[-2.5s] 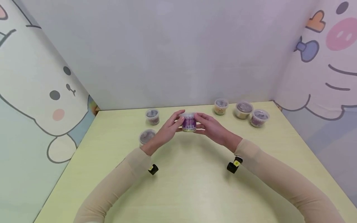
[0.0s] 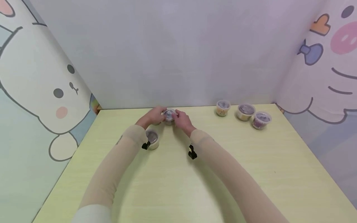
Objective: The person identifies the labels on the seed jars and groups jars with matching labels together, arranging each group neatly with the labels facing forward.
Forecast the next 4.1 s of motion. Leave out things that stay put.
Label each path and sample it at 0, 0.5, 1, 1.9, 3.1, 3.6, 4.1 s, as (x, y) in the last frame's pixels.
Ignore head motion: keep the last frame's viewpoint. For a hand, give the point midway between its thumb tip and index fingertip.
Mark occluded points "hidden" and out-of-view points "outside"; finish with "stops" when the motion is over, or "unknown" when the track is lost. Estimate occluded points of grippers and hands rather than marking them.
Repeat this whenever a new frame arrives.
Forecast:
small seed jar with orange label: (223, 108) (223, 108) (223, 108) (223, 108) (216, 106) (209, 108) (196, 117)
left hand: (166, 112) (165, 113) (166, 110) (216, 111) (214, 105) (204, 100) (193, 110)
right hand: (174, 111) (173, 111) (177, 109) (230, 106) (224, 104) (215, 102) (203, 116)

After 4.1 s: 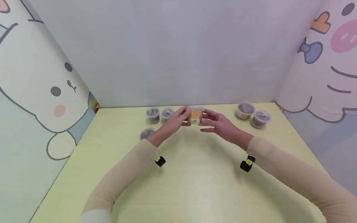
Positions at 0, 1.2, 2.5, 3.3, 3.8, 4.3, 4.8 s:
small seed jar with orange label: (195, 115) (195, 125) (193, 125) (192, 124) (191, 125) (184, 124) (176, 125)
left hand: (192, 109) (190, 119) (188, 119) (187, 119) (187, 120) (178, 119) (171, 123)
right hand: (203, 115) (197, 123) (196, 121) (197, 119) (196, 120) (189, 119) (179, 123)

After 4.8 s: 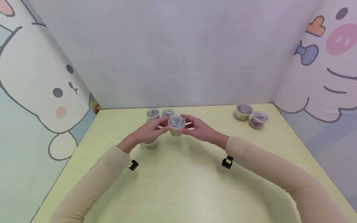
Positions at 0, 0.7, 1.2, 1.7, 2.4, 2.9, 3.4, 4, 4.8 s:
small seed jar with orange label: (176, 125) (170, 134) (166, 139) (168, 139) (170, 139) stops
left hand: (172, 124) (164, 137) (161, 140) (161, 140) (163, 138) (189, 131) (225, 117) (236, 113) (239, 112)
right hand: (179, 124) (172, 134) (169, 139) (168, 139) (169, 137) (198, 123) (241, 102) (250, 106) (249, 111)

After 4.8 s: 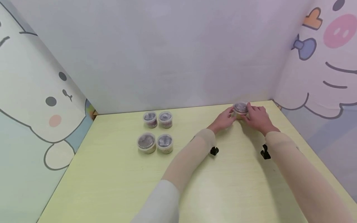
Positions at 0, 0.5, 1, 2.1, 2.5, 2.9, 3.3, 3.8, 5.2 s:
wide seed jar with yellow label: (240, 111) (238, 111) (235, 112) (200, 118) (190, 128) (190, 134) (190, 135) (188, 134) (188, 132)
left hand: (238, 112) (234, 112) (231, 111) (195, 113) (183, 122) (185, 126) (184, 127) (182, 126) (183, 123)
right hand: (248, 110) (246, 110) (243, 112) (209, 110) (199, 120) (196, 130) (196, 131) (193, 131) (191, 131)

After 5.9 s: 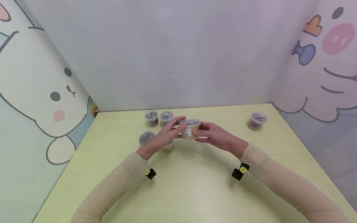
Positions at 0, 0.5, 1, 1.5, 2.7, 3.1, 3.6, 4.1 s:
wide seed jar with yellow label: (190, 129) (189, 126) (189, 125) (188, 125) (188, 127) (185, 128) (185, 132) (184, 139)
left hand: (186, 121) (182, 118) (181, 118) (182, 116) (184, 119) (183, 123) (184, 131) (183, 139)
right hand: (193, 130) (196, 123) (196, 121) (195, 120) (194, 122) (193, 125) (192, 131) (190, 138)

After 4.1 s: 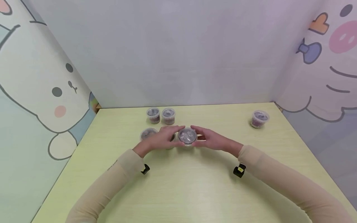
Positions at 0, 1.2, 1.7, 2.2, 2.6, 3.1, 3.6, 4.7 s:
small seed jar with purple label: (259, 119) (259, 119) (259, 119) (259, 119) (259, 119) (259, 119) (259, 119) (247, 111)
left hand: (185, 137) (183, 138) (188, 135) (219, 127) (238, 126) (254, 120) (257, 121) (244, 108)
right hand: (191, 136) (189, 136) (194, 133) (232, 117) (261, 112) (269, 113) (267, 115) (254, 102)

